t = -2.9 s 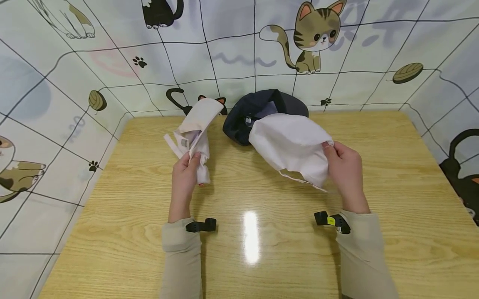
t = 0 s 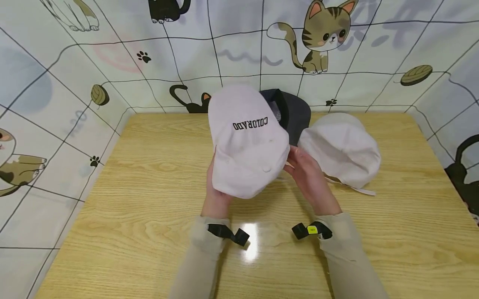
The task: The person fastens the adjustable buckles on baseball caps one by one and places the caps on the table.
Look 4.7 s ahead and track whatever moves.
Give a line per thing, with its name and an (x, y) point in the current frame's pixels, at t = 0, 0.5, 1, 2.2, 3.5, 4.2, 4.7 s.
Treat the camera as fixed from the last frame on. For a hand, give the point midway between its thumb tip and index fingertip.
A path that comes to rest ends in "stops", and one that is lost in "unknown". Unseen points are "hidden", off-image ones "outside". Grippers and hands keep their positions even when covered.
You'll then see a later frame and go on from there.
white cap with COLORADO lettering: (246, 143) (249, 145) (257, 147) (249, 146) (245, 147) (245, 147) (249, 144)
left hand: (226, 147) (224, 148) (272, 173) (262, 162) (258, 163) (262, 163) (254, 157)
right hand: (291, 150) (284, 155) (282, 159) (272, 165) (265, 167) (271, 167) (287, 158)

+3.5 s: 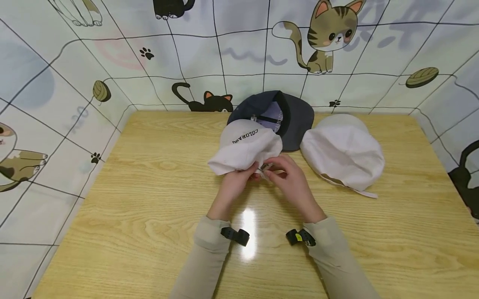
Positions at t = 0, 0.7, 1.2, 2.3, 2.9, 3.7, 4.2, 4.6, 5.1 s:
left hand: (261, 164) (264, 163) (256, 157) (274, 164) (265, 160) (264, 159) (267, 159) stops
right hand: (268, 167) (273, 167) (290, 158) (284, 160) (282, 161) stops

